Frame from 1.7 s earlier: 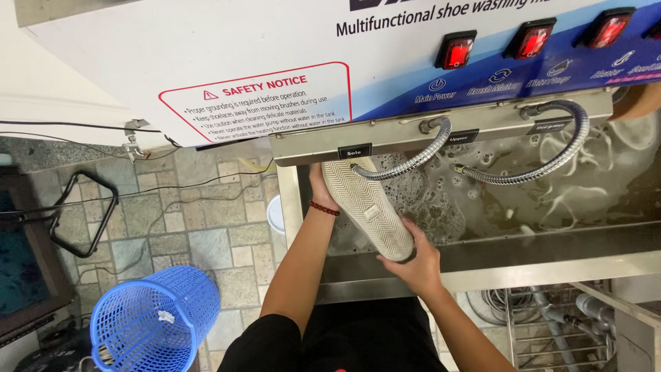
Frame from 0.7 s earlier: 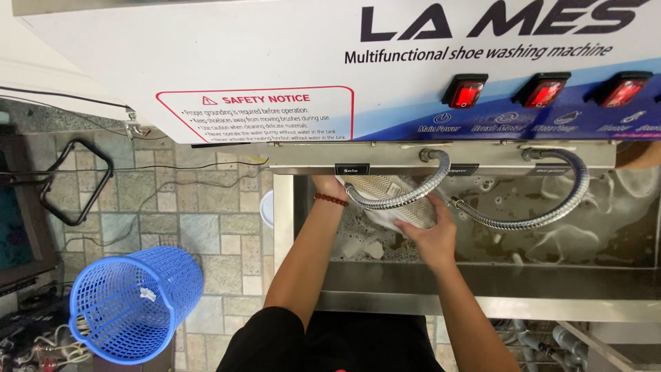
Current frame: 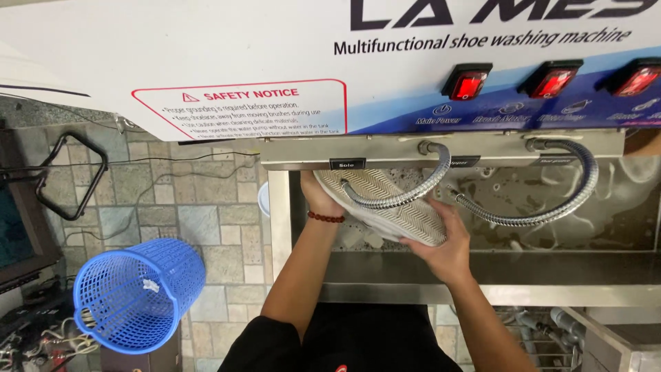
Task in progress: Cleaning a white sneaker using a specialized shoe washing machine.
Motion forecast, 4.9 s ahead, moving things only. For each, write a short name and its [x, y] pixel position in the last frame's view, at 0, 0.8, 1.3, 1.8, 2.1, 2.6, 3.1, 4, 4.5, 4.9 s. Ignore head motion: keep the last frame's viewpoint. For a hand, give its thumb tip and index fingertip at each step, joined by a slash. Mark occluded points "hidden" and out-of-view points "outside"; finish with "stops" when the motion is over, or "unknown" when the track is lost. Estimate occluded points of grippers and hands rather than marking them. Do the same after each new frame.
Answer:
white sneaker: [384, 205] [382, 198] [371, 210] [360, 210] [355, 212] [363, 209] [383, 210] [387, 193] [392, 194] [387, 191]
left hand: [304, 156]/[325, 139] [305, 168]/[321, 155] [293, 160]/[318, 144] [287, 159]/[313, 142] [286, 158]/[312, 142] [291, 154]/[328, 143] [299, 155]/[334, 142] [304, 160]/[320, 149] [310, 145]/[324, 138] [298, 146]/[318, 137]
right hand: [401, 241]/[430, 199] [405, 226]/[442, 179] [376, 244]/[415, 207] [366, 243]/[401, 210] [357, 240]/[393, 212] [366, 238]/[402, 208] [395, 243]/[440, 201] [414, 219]/[437, 180] [402, 221]/[423, 192] [410, 211]/[434, 178]

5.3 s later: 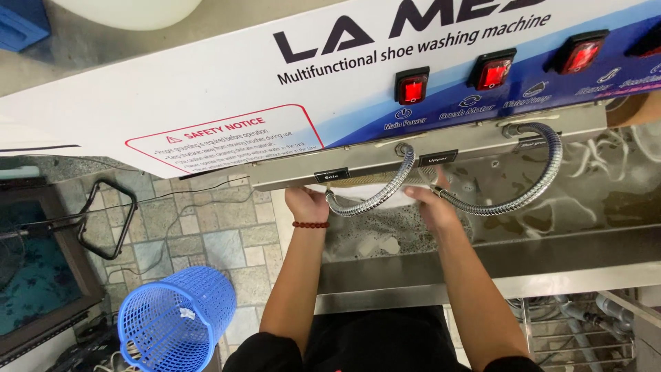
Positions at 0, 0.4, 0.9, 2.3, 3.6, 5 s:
white sneaker: [370, 190] [357, 182] [376, 180] [321, 197] [323, 225] [310, 208]
left hand: [290, 171]/[300, 161] [282, 172]/[294, 160] [297, 165]/[308, 158] [318, 207]/[279, 194] [355, 246]/[319, 250] [318, 225]/[283, 219]
right hand: [406, 193]/[433, 165] [400, 179]/[413, 157] [407, 168]/[437, 151] [380, 138]/[359, 140] [355, 151]/[339, 156] [365, 138]/[347, 136]

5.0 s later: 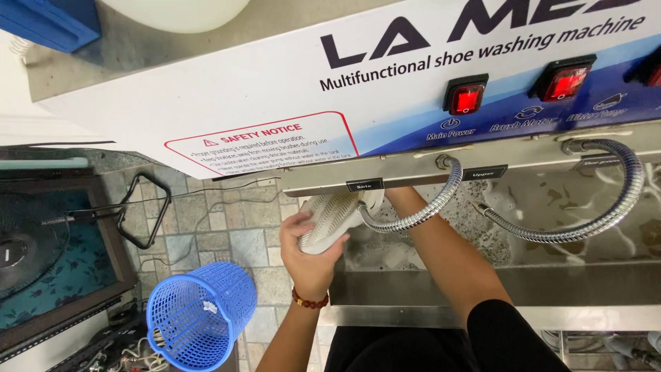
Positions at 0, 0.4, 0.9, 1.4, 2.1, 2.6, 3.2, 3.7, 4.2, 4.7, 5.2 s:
white sneaker: [337, 215] [351, 212] [348, 199] [358, 203] [408, 207] [423, 195] [425, 205] [416, 205] [420, 194] [385, 197] [354, 199]
left hand: [347, 236]/[311, 227] [376, 229]/[336, 224] [377, 179]/[315, 166] [389, 193]/[343, 197] [332, 186]/[353, 173] [340, 168]/[360, 156] [337, 168]/[363, 153] [338, 164]/[351, 155] [335, 160]/[355, 148] [322, 169]/[344, 157] [309, 169]/[328, 154]
right hand: [398, 145]/[378, 142] [408, 145]/[386, 144] [429, 162]/[406, 162] [419, 141]/[395, 142] [479, 191]/[458, 183] [494, 159]/[474, 156] [455, 216]/[491, 187] [435, 210]/[463, 188] [440, 192]/[467, 162] [439, 182]/[448, 166] [443, 170]/[444, 175]

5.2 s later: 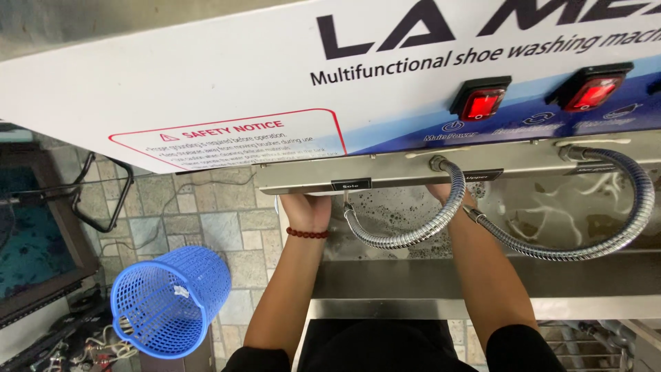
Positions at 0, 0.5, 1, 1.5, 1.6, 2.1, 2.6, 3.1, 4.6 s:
white sneaker: [328, 193] [302, 206] [365, 245] [366, 225] [368, 226] [373, 265] [367, 260] [372, 241] [365, 280]
left hand: [277, 165]/[299, 146] [243, 203]/[262, 177] [350, 239]/[349, 216] [334, 172]/[348, 171] [340, 173]/[352, 173] [352, 218]/[347, 190] [347, 218]/[350, 193] [347, 218]/[344, 183] [323, 255]/[325, 196]
right hand: [423, 161]/[424, 167] [375, 159]/[374, 159] [396, 174]/[386, 169] [390, 171]/[370, 175] [393, 169]/[370, 173] [391, 207]/[372, 180] [383, 204]/[366, 189] [389, 194]/[363, 192] [381, 226]/[356, 211]

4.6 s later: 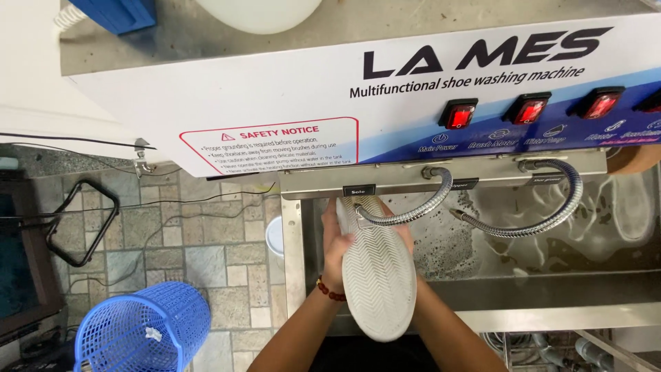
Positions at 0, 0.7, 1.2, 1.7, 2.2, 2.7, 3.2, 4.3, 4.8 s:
white sneaker: [376, 265] [363, 247] [371, 223] [386, 229] [382, 220] [384, 221] [392, 229] [390, 219] [400, 224]
left hand: [344, 237]/[341, 195] [338, 217]/[328, 194] [325, 176]/[337, 176] [320, 181]/[329, 173] [315, 180]/[333, 177] [311, 181]/[323, 176] [318, 185]/[336, 178] [327, 173]/[339, 167] [334, 175]/[348, 175]
right hand: [387, 219]/[364, 210] [359, 297]/[384, 235] [366, 280]/[396, 215] [388, 257]/[423, 226] [391, 238]/[422, 211] [400, 239]/[425, 215] [404, 258]/[435, 227] [396, 234]/[425, 215] [400, 238]/[430, 218]

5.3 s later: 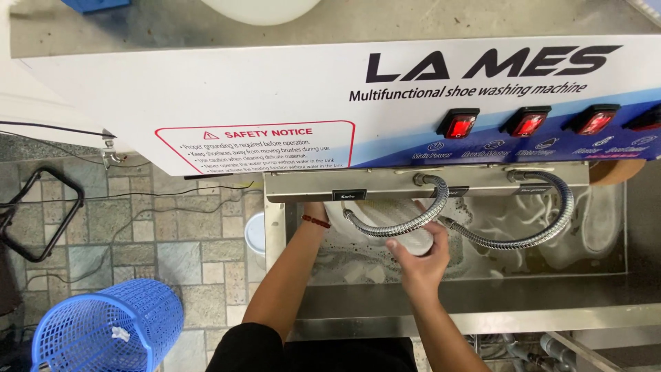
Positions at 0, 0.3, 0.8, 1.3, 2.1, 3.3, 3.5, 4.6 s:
white sneaker: [381, 222] [384, 215] [383, 224] [376, 229] [377, 235] [379, 214] [377, 215] [346, 220]
left hand: [310, 174]/[322, 170] [324, 168]/[325, 161] [314, 180]/[323, 177] [301, 177]/[313, 171] [302, 179]/[316, 173] [300, 168]/[305, 163] [294, 168]/[302, 165] [322, 214]/[295, 188]
right hand: [390, 241]/[416, 224] [391, 220]/[416, 208] [398, 242]/[423, 223] [388, 265]/[420, 237] [390, 272]/[423, 246] [406, 231]/[424, 197] [406, 232]/[422, 196] [407, 202]/[396, 182]

